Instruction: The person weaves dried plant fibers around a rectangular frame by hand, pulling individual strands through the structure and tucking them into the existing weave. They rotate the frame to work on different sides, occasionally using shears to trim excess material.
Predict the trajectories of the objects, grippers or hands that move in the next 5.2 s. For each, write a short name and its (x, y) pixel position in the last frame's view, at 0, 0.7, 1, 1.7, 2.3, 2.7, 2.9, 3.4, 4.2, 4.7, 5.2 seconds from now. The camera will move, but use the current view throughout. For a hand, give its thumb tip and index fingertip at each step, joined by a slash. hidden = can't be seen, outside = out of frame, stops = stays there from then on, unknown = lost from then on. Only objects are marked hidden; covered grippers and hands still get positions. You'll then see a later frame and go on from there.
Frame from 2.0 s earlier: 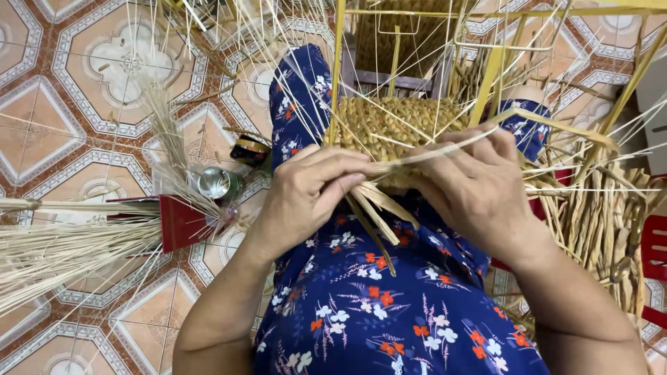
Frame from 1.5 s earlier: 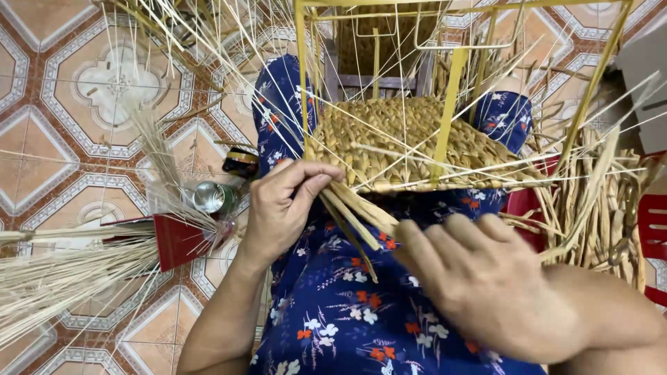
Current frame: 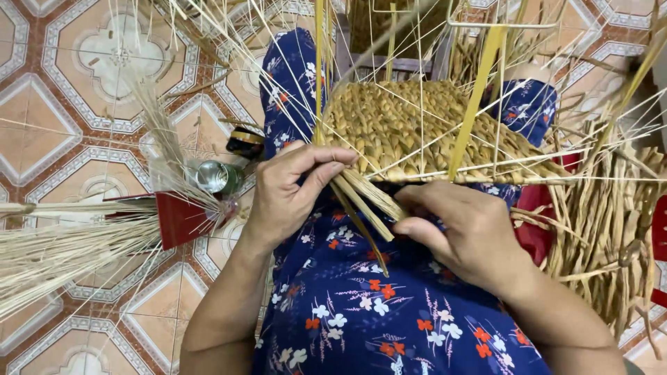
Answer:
yellow rectangular basket frame with woven base: (422, 130) (407, 130) (405, 134) (406, 133) (405, 132) (406, 133) (398, 124) (397, 125) (403, 120) (400, 123) (402, 129)
left hand: (340, 165)/(348, 152) (336, 165)/(332, 155) (336, 161)/(331, 152) (335, 160)/(329, 149) (338, 162)/(331, 152) (334, 159)/(333, 152) (342, 185)/(355, 169) (342, 169)/(351, 158) (329, 174)/(337, 169) (339, 180)/(350, 168) (337, 173)/(344, 159)
right hand: (401, 223)/(406, 196) (341, 237)/(353, 190) (366, 201)/(365, 191) (341, 212)/(349, 165) (356, 196)/(354, 174) (350, 227)/(339, 211) (379, 186)/(371, 181) (374, 201)/(393, 144) (346, 180)/(359, 167) (362, 182)/(365, 162) (446, 183)/(440, 179)

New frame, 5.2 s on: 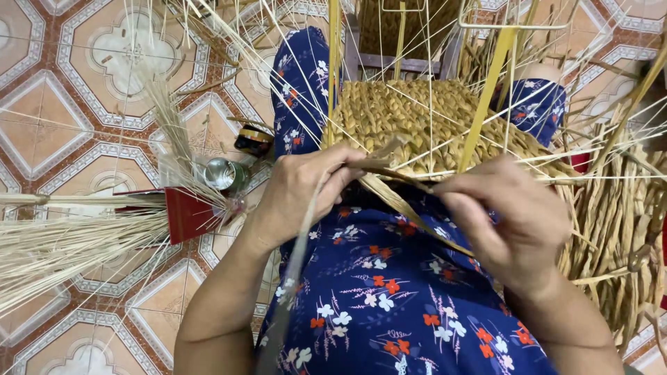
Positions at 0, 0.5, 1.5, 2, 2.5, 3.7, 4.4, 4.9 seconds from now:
yellow rectangular basket frame with woven base: (422, 127) (427, 126) (428, 127) (444, 130) (476, 128) (481, 120) (479, 124) (454, 132)
left hand: (354, 170)/(362, 156) (352, 173)/(361, 159) (372, 173)/(375, 168) (367, 165)/(375, 157) (389, 161)/(395, 165) (389, 158)/(387, 139) (379, 165)/(372, 146) (478, 259)/(492, 207)
right hand: (468, 182)/(463, 177) (390, 166)/(389, 153) (370, 190)/(388, 160) (408, 193)/(412, 185) (666, 173)/(658, 169) unknown

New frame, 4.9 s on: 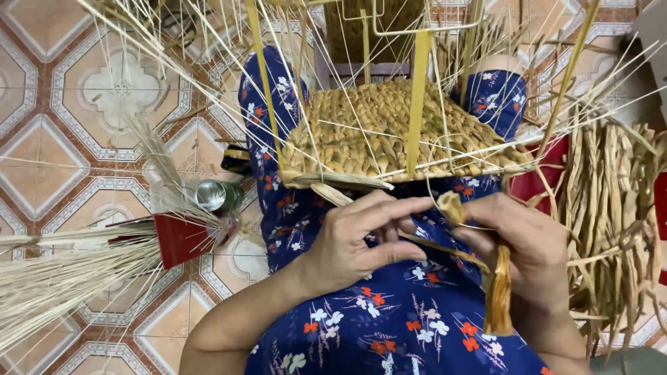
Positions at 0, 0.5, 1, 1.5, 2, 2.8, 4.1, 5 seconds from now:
yellow rectangular basket frame with woven base: (396, 130) (396, 130) (396, 130) (396, 130) (396, 130) (396, 130) (370, 133) (386, 134)
dried plant fiber strand: (498, 276) (604, 288) (418, 210) (398, 191) (389, 199) (395, 203) (328, 189) (390, 184)
left hand: (418, 255)/(423, 203) (453, 273)/(476, 186) (386, 194)/(393, 173) (377, 199)/(381, 158) (371, 200)/(383, 180) (366, 206)/(375, 195) (312, 203)/(307, 198) (322, 175)/(312, 169)
right hand: (461, 233)/(466, 214) (519, 243)/(524, 221) (417, 225)/(427, 180) (424, 203)/(415, 225) (412, 202)/(409, 175) (405, 197)/(392, 177) (335, 199)/(332, 175) (363, 230)/(367, 212)

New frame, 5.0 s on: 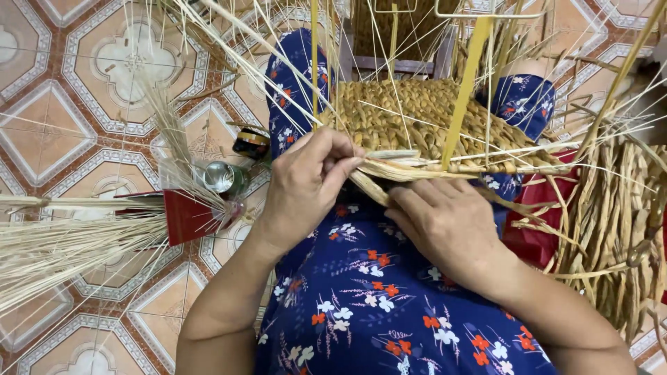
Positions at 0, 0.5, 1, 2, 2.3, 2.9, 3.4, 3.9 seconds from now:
dried plant fiber strand: (427, 172) (430, 182) (420, 205) (442, 167) (450, 169) (463, 162) (396, 173) (470, 183)
left hand: (357, 157)/(348, 150) (364, 172)/(365, 155) (352, 184)/(361, 177) (381, 169)/(383, 159) (377, 178)/(371, 153) (385, 157)/(381, 147) (379, 152)/(383, 148) (382, 150)/(392, 157)
right hand: (391, 217)/(398, 199) (470, 178)/(462, 171) (359, 162)/(360, 154) (443, 179)/(450, 153) (485, 169)/(507, 160) (401, 213)/(420, 174) (414, 194)/(407, 167) (404, 216)/(423, 165)

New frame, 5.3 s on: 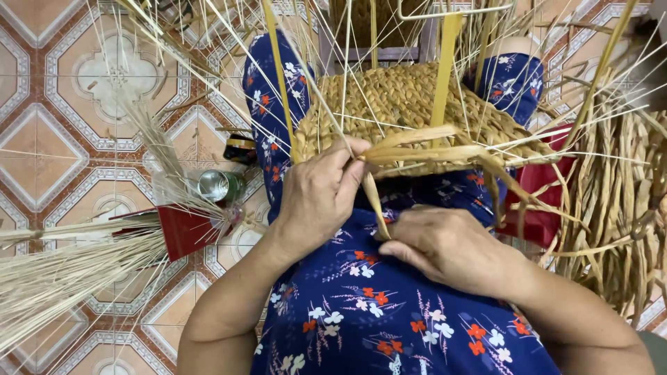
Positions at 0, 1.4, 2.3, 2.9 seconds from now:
yellow rectangular basket frame with woven base: (406, 115) (399, 117) (385, 122) (406, 121)
dried plant fiber strand: (443, 154) (469, 133) (445, 157) (451, 187)
left hand: (360, 160)/(364, 148) (366, 167)/(371, 156) (383, 164)/(387, 158) (370, 162)/(381, 157)
right hand: (389, 249)/(390, 233) (503, 173)/(493, 141) (509, 19)/outside (489, 184)/(481, 171)

